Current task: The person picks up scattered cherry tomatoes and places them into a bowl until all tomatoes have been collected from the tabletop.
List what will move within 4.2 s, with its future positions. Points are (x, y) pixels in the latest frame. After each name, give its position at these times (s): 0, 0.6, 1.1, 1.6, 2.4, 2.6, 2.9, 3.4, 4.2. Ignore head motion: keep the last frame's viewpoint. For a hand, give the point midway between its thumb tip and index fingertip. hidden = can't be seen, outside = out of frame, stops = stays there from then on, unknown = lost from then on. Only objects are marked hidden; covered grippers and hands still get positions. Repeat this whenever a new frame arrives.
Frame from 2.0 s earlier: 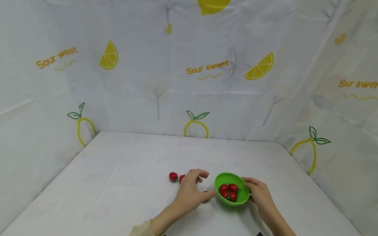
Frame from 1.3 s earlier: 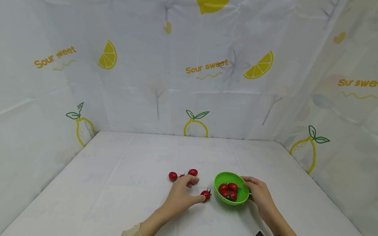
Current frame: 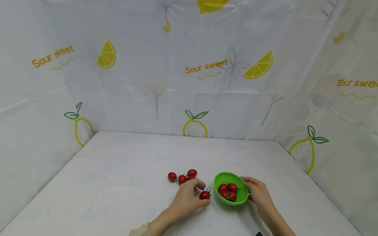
red cherry tomato: (204, 195) (205, 196) (205, 196) (205, 196) (204, 191) (203, 189) (203, 188) (204, 188) (216, 181)
left hand: (213, 195) (212, 196) (212, 198) (212, 197) (211, 192) (211, 191) (211, 190) (212, 188) (223, 181)

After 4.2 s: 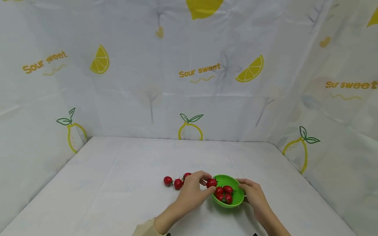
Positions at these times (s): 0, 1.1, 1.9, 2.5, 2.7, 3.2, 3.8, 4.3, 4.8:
left hand: (218, 183) (214, 185) (182, 175) (171, 173) (171, 176) (173, 177) (174, 178) (175, 180) (176, 184)

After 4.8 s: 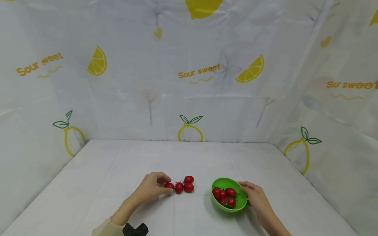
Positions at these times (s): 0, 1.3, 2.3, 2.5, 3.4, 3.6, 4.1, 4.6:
red cherry tomato: (169, 187) (169, 188) (170, 186) (171, 185) (174, 184) (176, 184) (197, 181) (218, 186)
left hand: (176, 187) (177, 191) (177, 188) (178, 188) (180, 186) (184, 186) (205, 185) (226, 188)

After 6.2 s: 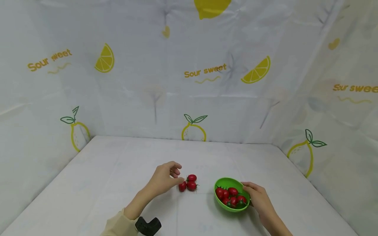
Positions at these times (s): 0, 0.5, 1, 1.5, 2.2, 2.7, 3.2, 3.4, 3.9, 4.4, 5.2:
red cherry tomato: (182, 186) (182, 186) (182, 186) (182, 186) (181, 186) (182, 186) (183, 183) (185, 183) (188, 184) (190, 185) (208, 186)
left hand: (187, 176) (188, 181) (189, 184) (188, 185) (189, 190) (189, 190) (191, 186) (192, 185) (197, 188) (198, 188) (218, 189)

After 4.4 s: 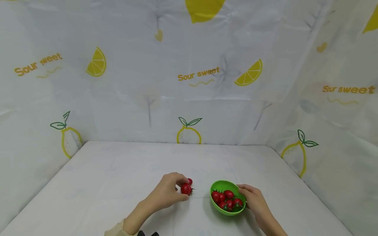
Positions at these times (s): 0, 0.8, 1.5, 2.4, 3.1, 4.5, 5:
red cherry tomato: (185, 189) (204, 189) (218, 192) (228, 195) stops
left hand: (194, 192) (213, 192) (228, 193) (191, 175) (191, 182) (197, 193) (199, 198)

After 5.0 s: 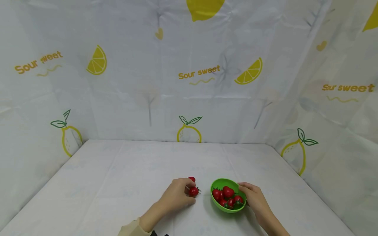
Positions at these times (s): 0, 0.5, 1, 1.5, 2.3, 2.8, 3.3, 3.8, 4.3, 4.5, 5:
red cherry tomato: (193, 191) (195, 194) (197, 192) (199, 189) (211, 184) (219, 187) (221, 197) stops
left hand: (200, 196) (201, 197) (204, 196) (206, 193) (219, 186) (226, 190) (219, 190) (198, 179) (196, 179) (197, 180) (197, 182)

